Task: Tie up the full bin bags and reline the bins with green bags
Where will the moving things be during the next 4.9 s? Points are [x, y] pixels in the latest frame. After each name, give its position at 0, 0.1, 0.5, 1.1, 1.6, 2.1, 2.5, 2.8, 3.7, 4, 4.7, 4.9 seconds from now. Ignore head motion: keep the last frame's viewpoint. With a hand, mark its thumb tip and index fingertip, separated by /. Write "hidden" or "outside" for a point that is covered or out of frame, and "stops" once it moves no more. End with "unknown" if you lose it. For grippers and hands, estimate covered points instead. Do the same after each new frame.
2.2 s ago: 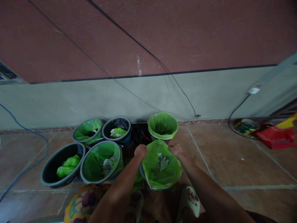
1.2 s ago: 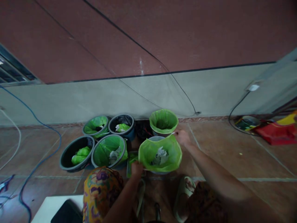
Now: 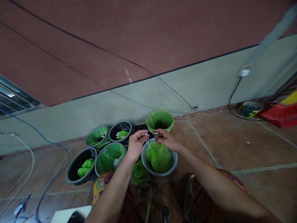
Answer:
left hand: [150, 136]/[149, 133] [153, 135]/[153, 131] [155, 146]/[157, 143] [155, 143]/[157, 145] [159, 148]/[162, 151] unknown
right hand: [155, 140]/[153, 135] [151, 145]/[149, 139] [150, 134]/[151, 139] [148, 142]/[148, 144] [151, 131]/[152, 128] [158, 148]/[161, 152] [157, 144]/[155, 146] [158, 147]/[155, 149] [163, 138]/[163, 140] [163, 137]/[161, 139] [155, 140]/[154, 143] [157, 140]/[153, 133]

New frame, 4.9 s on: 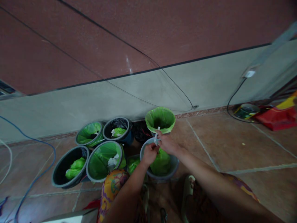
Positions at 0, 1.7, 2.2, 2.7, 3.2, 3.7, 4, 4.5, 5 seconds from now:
left hand: [159, 147]/[159, 149] [155, 148]/[153, 141] [156, 148]/[157, 141] [153, 147]/[153, 142] [153, 147]/[155, 146] [153, 147]/[156, 149] [153, 147]/[155, 147] [153, 148]/[155, 148] [155, 148]/[157, 148]
right hand: [159, 142]/[155, 134] [158, 145]/[156, 147] unknown

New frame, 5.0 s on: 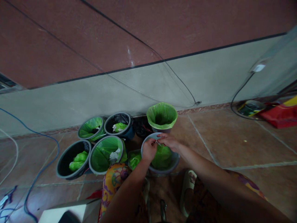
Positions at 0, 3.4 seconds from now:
filled green bin bag with white drawstring: [162, 157] [140, 115]
left hand: [155, 143]/[158, 143] [127, 119]/[131, 120]
right hand: [157, 142]/[155, 137] [137, 107]/[138, 106]

